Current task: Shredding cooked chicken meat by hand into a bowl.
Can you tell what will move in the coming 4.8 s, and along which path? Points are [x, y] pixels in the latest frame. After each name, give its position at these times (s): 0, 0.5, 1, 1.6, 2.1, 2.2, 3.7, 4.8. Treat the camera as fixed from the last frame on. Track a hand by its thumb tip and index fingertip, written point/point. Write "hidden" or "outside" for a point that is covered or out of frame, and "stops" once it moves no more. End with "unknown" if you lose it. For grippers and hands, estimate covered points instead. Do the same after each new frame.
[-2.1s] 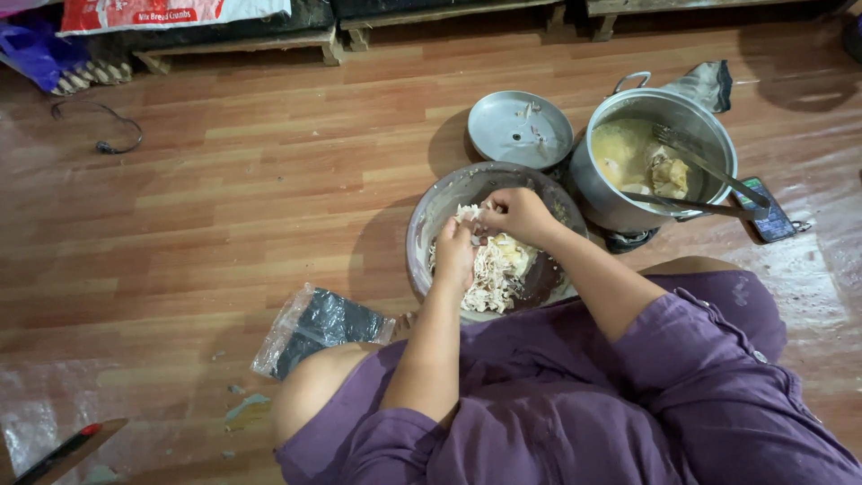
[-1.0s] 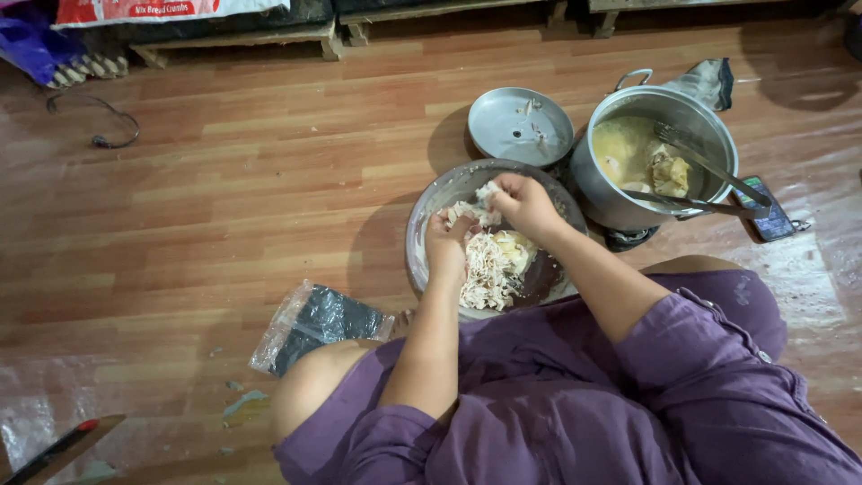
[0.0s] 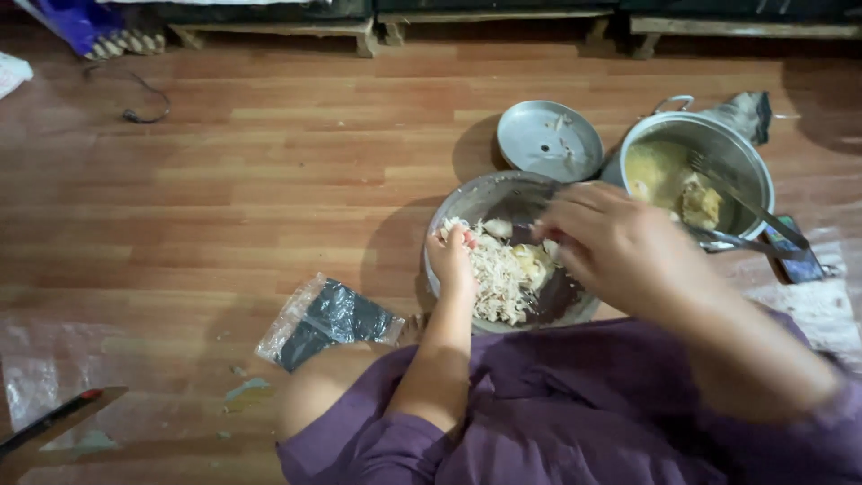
ragged piece of cooked chicken: [454, 228] [461, 228] [466, 221] [504, 227] [500, 227] [504, 227] [495, 227] [491, 230]
left hand: [460, 228]/[453, 230] [467, 225]/[458, 228] [469, 223]/[463, 222] [502, 229]/[501, 227] [500, 230]/[502, 232] [501, 230]/[504, 234] [489, 232]/[476, 222] [492, 244]/[492, 218]
right hand: [553, 241]/[548, 235] [620, 406]/[631, 435] unknown

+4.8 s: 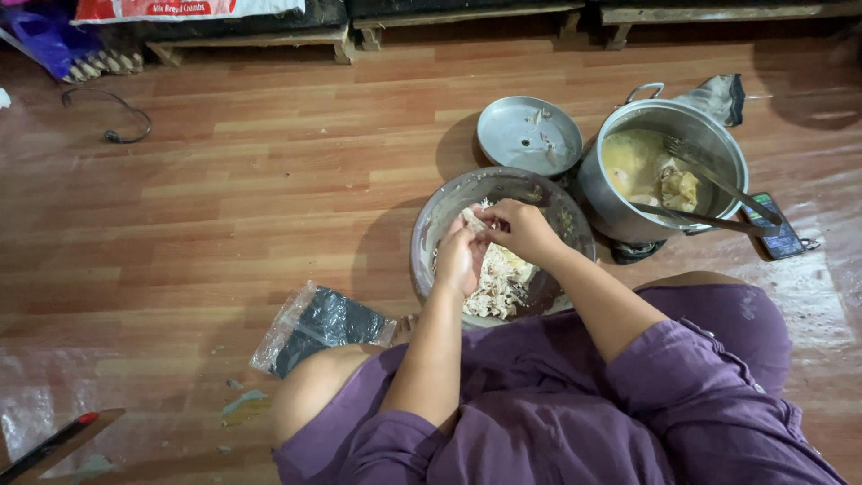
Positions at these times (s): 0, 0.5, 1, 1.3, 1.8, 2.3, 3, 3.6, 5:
ragged piece of cooked chicken: [474, 220] [481, 211] [485, 210] [479, 211] [486, 215] [483, 213] [495, 214] [488, 211] hidden
left hand: [476, 234]/[475, 209] [487, 222]/[478, 207] [477, 215]/[480, 215] [482, 219]/[471, 214] [486, 222]/[475, 216] [483, 221]/[476, 217] [490, 226]/[483, 221] [482, 222]/[478, 219] [470, 260]/[465, 258]
right hand: [483, 235]/[481, 219] [489, 221]/[492, 216] [505, 200]/[503, 200] [497, 214]/[491, 204] [508, 204]/[500, 199] [498, 217]/[492, 210] [516, 198]/[510, 199] [501, 218]/[498, 220] [507, 233]/[514, 229]

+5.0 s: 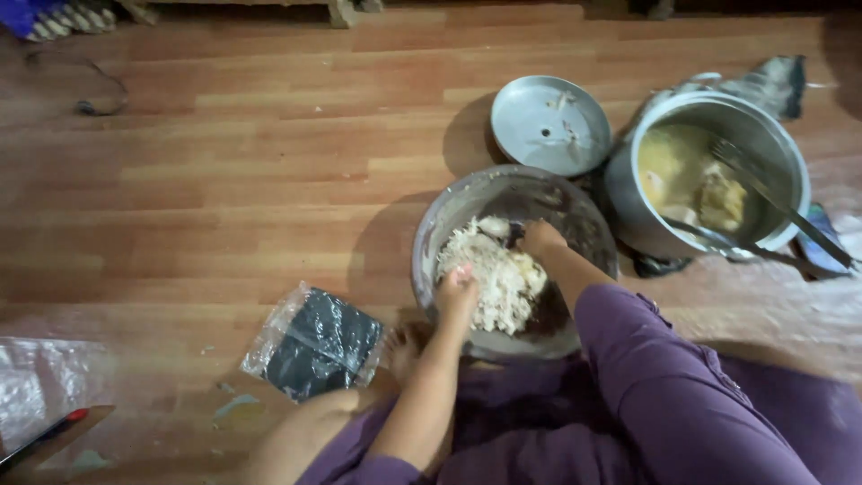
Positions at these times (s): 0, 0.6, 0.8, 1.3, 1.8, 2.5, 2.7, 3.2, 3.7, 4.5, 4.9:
smooth white chunk of cooked chicken: [494, 226] [489, 218] [478, 227] [498, 212] [517, 227] [477, 238] [487, 231] [487, 233] [473, 246] [487, 249] [489, 258]
left hand: [477, 281]/[472, 276] [471, 273]/[462, 264] [471, 255]/[444, 251] [496, 238]/[477, 214] [484, 268]/[470, 242] [484, 255]/[468, 241] [460, 250]/[450, 234] [479, 246]/[461, 235] [483, 245]/[459, 228] [482, 252]/[469, 235] [483, 249]/[479, 243]
right hand: [520, 241]/[527, 235] [478, 237]/[492, 217] [476, 252]/[486, 235] [506, 233]/[521, 225] [503, 228]/[532, 221] [491, 250]/[497, 239] [508, 237]/[515, 223] [510, 237]/[512, 230] [498, 253]/[493, 241] [520, 236]/[520, 228] [504, 258]/[503, 249]

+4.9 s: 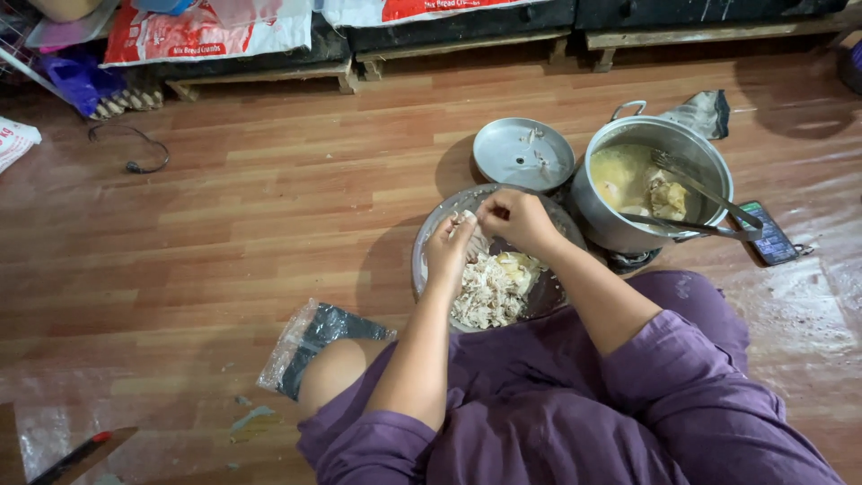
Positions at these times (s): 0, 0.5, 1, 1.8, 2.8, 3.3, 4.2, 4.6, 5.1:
right hand: [478, 222]/[478, 217] [478, 230]/[476, 226] [483, 219]/[480, 214] [482, 221]/[481, 217] [488, 222]/[478, 212] [484, 221]/[480, 216] [502, 201]/[496, 196] stops

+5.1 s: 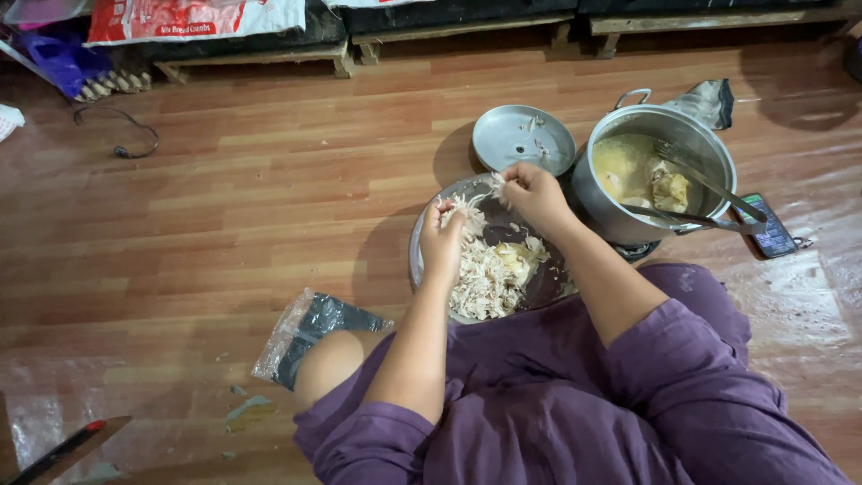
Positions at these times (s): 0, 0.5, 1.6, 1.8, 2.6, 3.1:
left hand: [468, 213]/[459, 207] [470, 211]/[453, 198] [470, 212]/[447, 191] [468, 213]/[439, 190] [461, 213]/[444, 197] [461, 208]/[443, 198]
right hand: [501, 191]/[496, 185] [491, 201]/[484, 191] [503, 186]/[498, 183] [488, 202]/[478, 196] stops

